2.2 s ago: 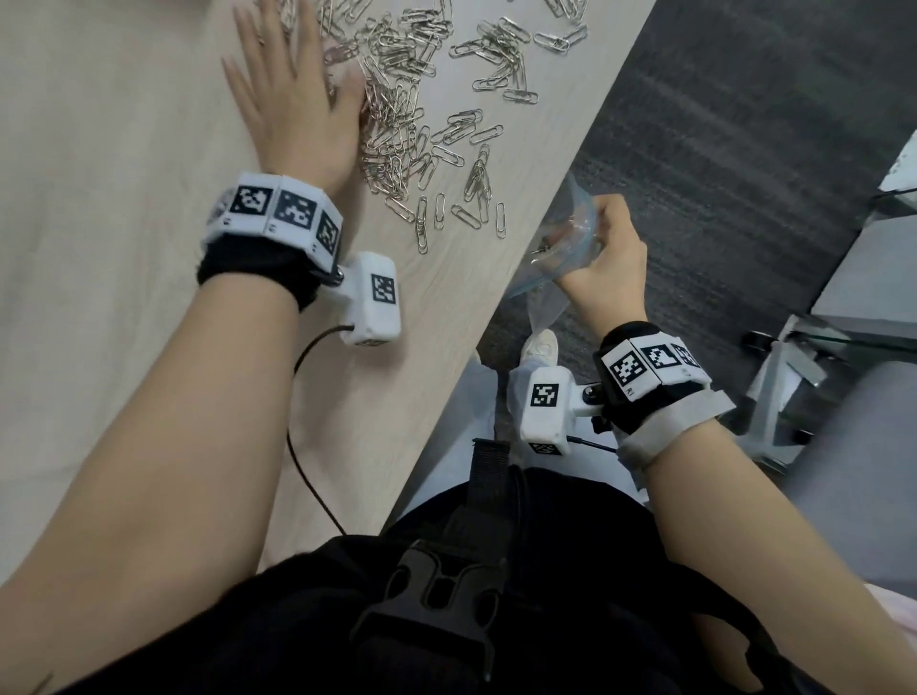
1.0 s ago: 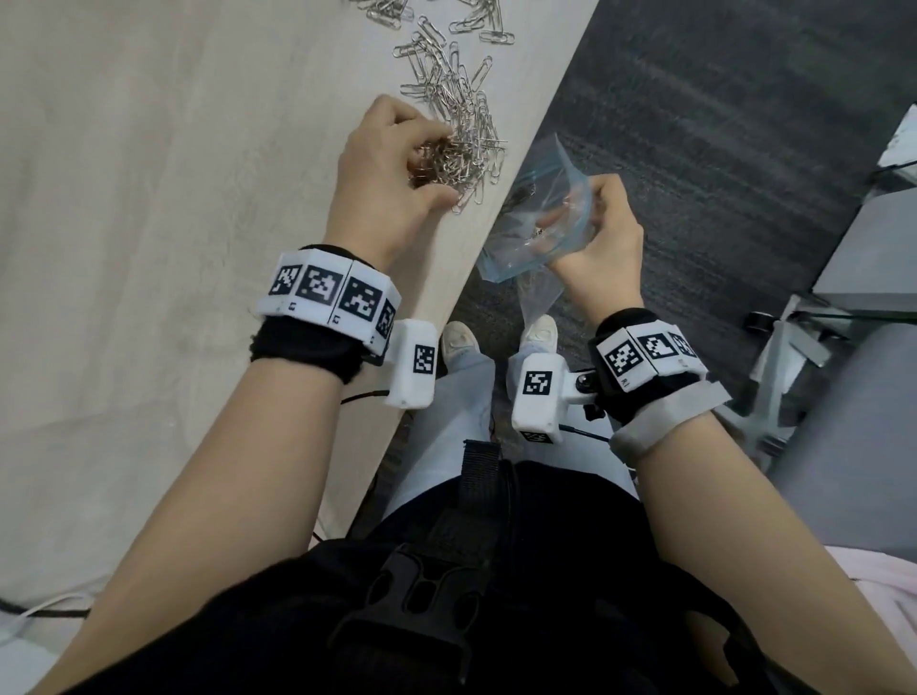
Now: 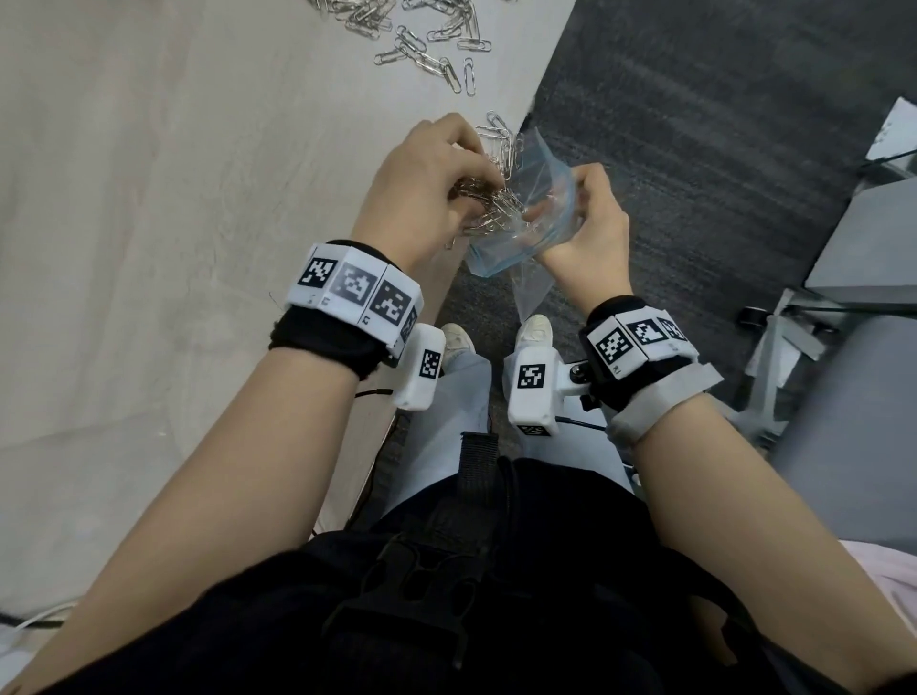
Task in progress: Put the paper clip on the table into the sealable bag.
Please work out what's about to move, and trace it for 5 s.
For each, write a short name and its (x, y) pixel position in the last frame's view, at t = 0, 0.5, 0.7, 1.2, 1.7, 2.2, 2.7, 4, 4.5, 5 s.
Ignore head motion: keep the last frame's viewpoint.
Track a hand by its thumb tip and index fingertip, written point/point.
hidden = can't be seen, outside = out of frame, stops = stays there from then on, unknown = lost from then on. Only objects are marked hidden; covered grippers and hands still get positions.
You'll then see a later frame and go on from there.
clear zip bag with blue seal: (527, 212) (523, 214) (520, 213) (521, 216) (519, 215) (520, 215) (522, 208) (574, 108) (573, 92) (567, 88)
bunch of silver paper clips: (487, 189) (476, 190) (475, 193) (486, 201) (410, 207) (493, 212) (490, 142) outside outside outside
left hand: (482, 207)/(500, 178) (479, 233)/(481, 155) (454, 277)/(456, 141) (492, 226)/(503, 185) (421, 224)/(413, 169) (490, 220)/(495, 203) (498, 196)/(507, 131) (403, 28)/outside outside outside
right hand: (514, 222)/(549, 196) (508, 216)/(544, 196) (509, 216)/(543, 196) (508, 219)/(546, 200) (510, 222)/(542, 203) (511, 216)/(548, 200) (511, 211)/(546, 194) (571, 121)/(612, 89) (564, 101)/(600, 73) (563, 83)/(588, 66)

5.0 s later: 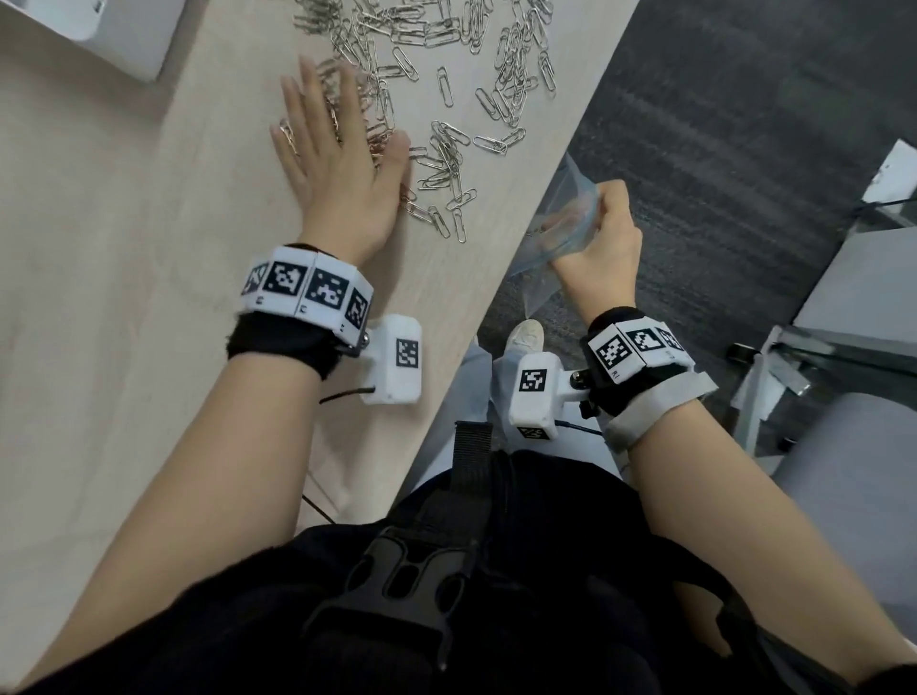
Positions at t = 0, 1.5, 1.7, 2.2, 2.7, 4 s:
clear zip bag with blue seal: (553, 229) (551, 258) (550, 262) (547, 266) (550, 265) (542, 274)
bunch of silver paper clips: (394, 122) (446, 201) (425, 220) (459, 229) (514, 257) (518, 253)
left hand: (400, 135)/(348, 72) (484, 228)/(472, 185) (462, 256)/(448, 191) (479, 262)/(484, 205) (525, 286)/(541, 249) (510, 275)/(518, 226)
right hand: (550, 223)/(573, 215) (541, 259)/(582, 250) (538, 262)/(581, 254) (536, 265)/(576, 256) (537, 262)/(574, 251) (536, 268)/(571, 263)

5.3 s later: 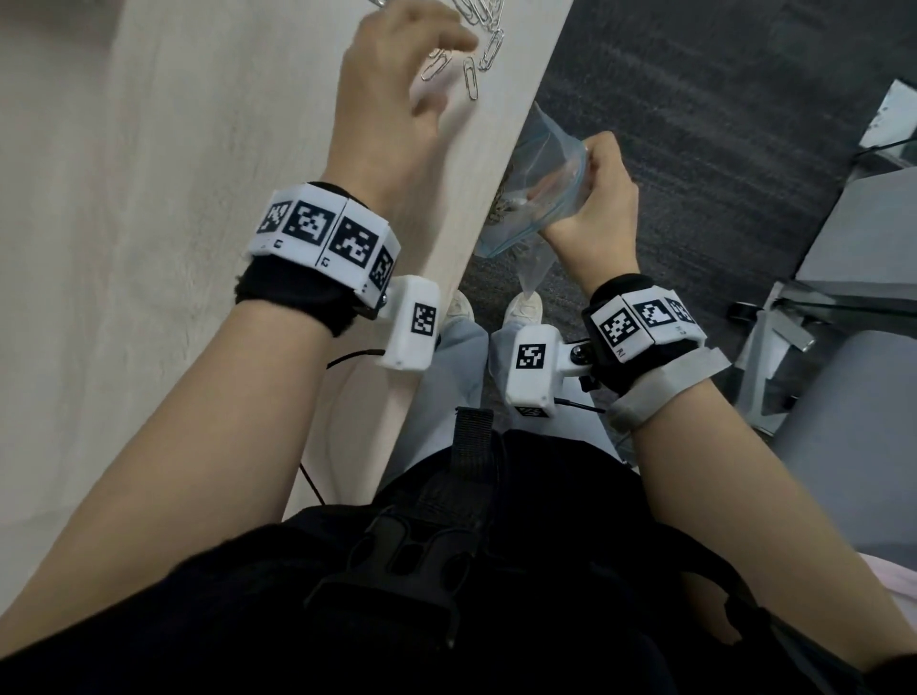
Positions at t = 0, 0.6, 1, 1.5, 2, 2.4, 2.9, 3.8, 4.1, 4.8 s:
clear zip bag with blue seal: (536, 191) (546, 172) (560, 136) (576, 87) (592, 47) (593, 41) (592, 45) (586, 77) (577, 93) (568, 122)
bunch of silver paper clips: (470, 43) (488, 39) outside outside outside outside outside outside (465, 25) (458, 18)
left hand: (444, 96)/(466, 43) (470, 93)/(464, 9) outside outside outside outside outside outside (498, 9)/(480, 21) (481, 31)/outside
right hand: (525, 189)/(568, 173) (532, 172)/(578, 153) (550, 138)/(595, 110) (563, 92)/(613, 54) (578, 50)/(618, 19) (582, 48)/(622, 11) (579, 52)/(619, 29) (574, 88)/(627, 55) (564, 101)/(612, 71) (555, 131)/(605, 105)

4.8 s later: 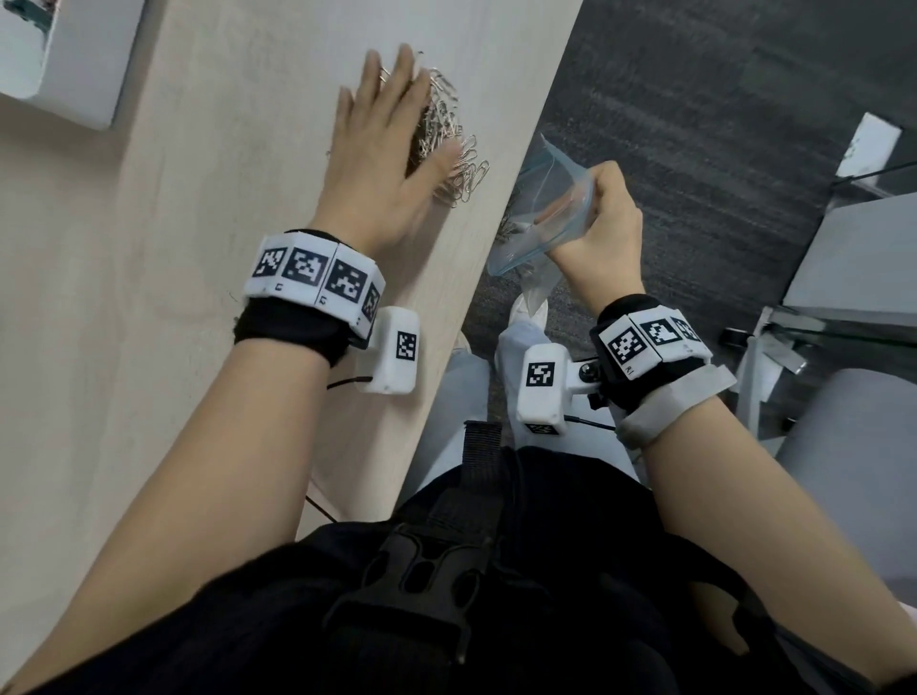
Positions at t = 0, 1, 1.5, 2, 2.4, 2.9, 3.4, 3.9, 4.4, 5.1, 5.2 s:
clear zip bag with blue seal: (543, 215) (537, 229) (535, 233) stops
bunch of silver paper clips: (437, 132) (431, 185) (463, 204) (478, 218) (459, 217) (485, 214) (493, 223) (485, 225) (497, 234) (487, 235) (488, 237)
left hand: (458, 146)/(427, 73) (472, 208)/(455, 134) (491, 249)/(489, 179) (498, 255)/(496, 183) (447, 285)/(429, 159) (493, 267)/(503, 179) (509, 249)/(524, 201) (481, 276)/(509, 170) (498, 250)/(519, 223) (399, 196)/(388, 168) (432, 209)/(425, 178)
right hand: (532, 220)/(575, 204) (527, 232)/(572, 218) (524, 234)/(567, 221) (527, 233)/(566, 220) (526, 233)/(564, 223) stops

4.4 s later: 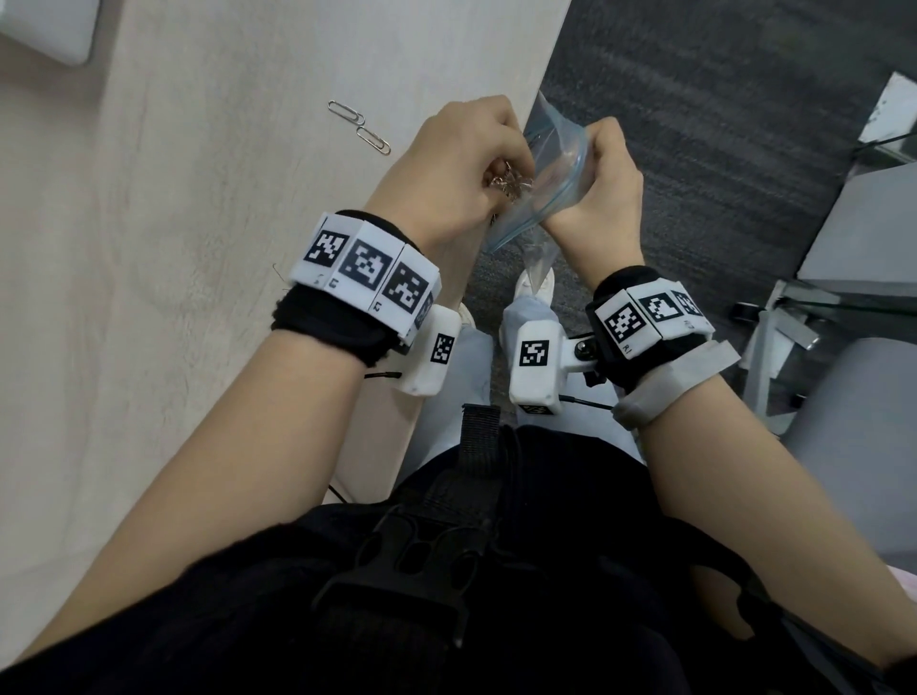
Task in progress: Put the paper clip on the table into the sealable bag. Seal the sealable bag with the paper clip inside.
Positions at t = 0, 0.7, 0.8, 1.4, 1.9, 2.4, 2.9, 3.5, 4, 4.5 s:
clear zip bag with blue seal: (545, 181) (539, 183) (539, 183) (537, 188) (540, 189) (568, 199) (684, 197) (801, 108) (615, 33) (199, 280)
bunch of silver paper clips: (506, 181) (495, 183) (496, 184) (503, 175) (511, 190) (535, 208) (643, 204) (722, 158) (582, 148) (254, 336)
left hand: (507, 198)/(529, 169) (400, 138)/(388, 107) (436, 152)/(428, 118) (505, 224)/(518, 130) (483, 156)/(522, 141) (508, 150)/(527, 139) (597, 180)/(568, 214) (667, 83)/(643, 137) (390, 6)/(462, 69) outside/(78, 264)
right hand: (530, 177)/(573, 160) (534, 183)/(572, 165) (532, 183)/(571, 167) (531, 185)/(573, 174) (534, 190)/(578, 177) (575, 206)/(627, 201) (689, 206)/(773, 202) (766, 147)/outside (554, 178)/outside (236, 381)/outside

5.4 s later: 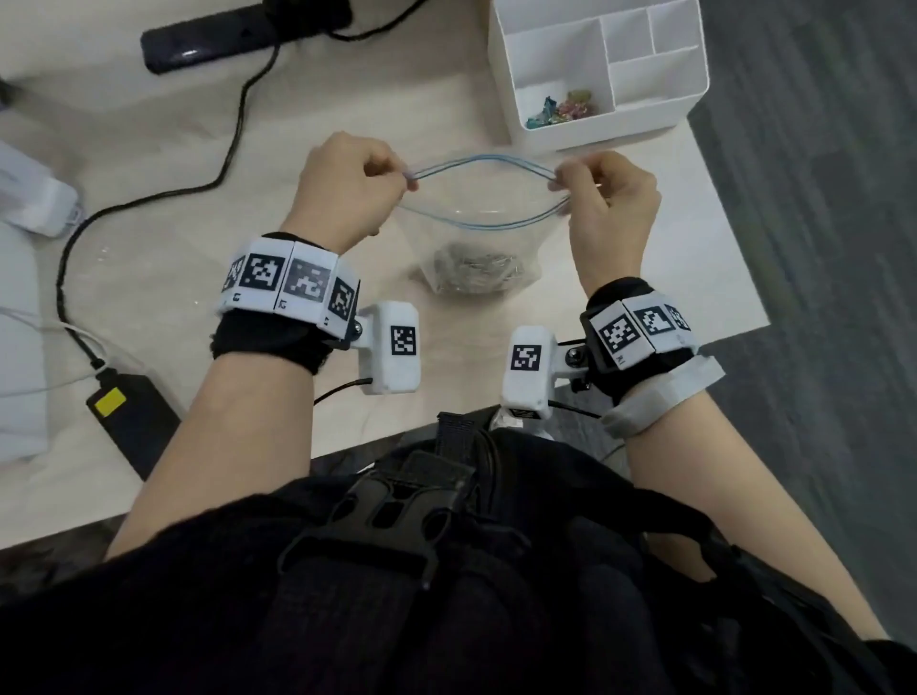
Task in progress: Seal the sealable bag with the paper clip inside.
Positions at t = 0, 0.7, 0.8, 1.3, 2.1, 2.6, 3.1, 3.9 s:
left hand: (393, 178)/(421, 181) (403, 209)/(406, 181) (403, 204)/(409, 182) (409, 202)/(397, 191) (380, 204)/(382, 206) (397, 208)/(393, 206) (420, 197)/(410, 200) (460, 181)/(450, 176)
right hand: (566, 164)/(545, 180) (509, 225)/(520, 165) (507, 227)/(515, 173) (545, 188)/(547, 179) (549, 196)/(554, 190) (535, 200)/(546, 186) (528, 196)/(535, 184) (510, 194)/(509, 179)

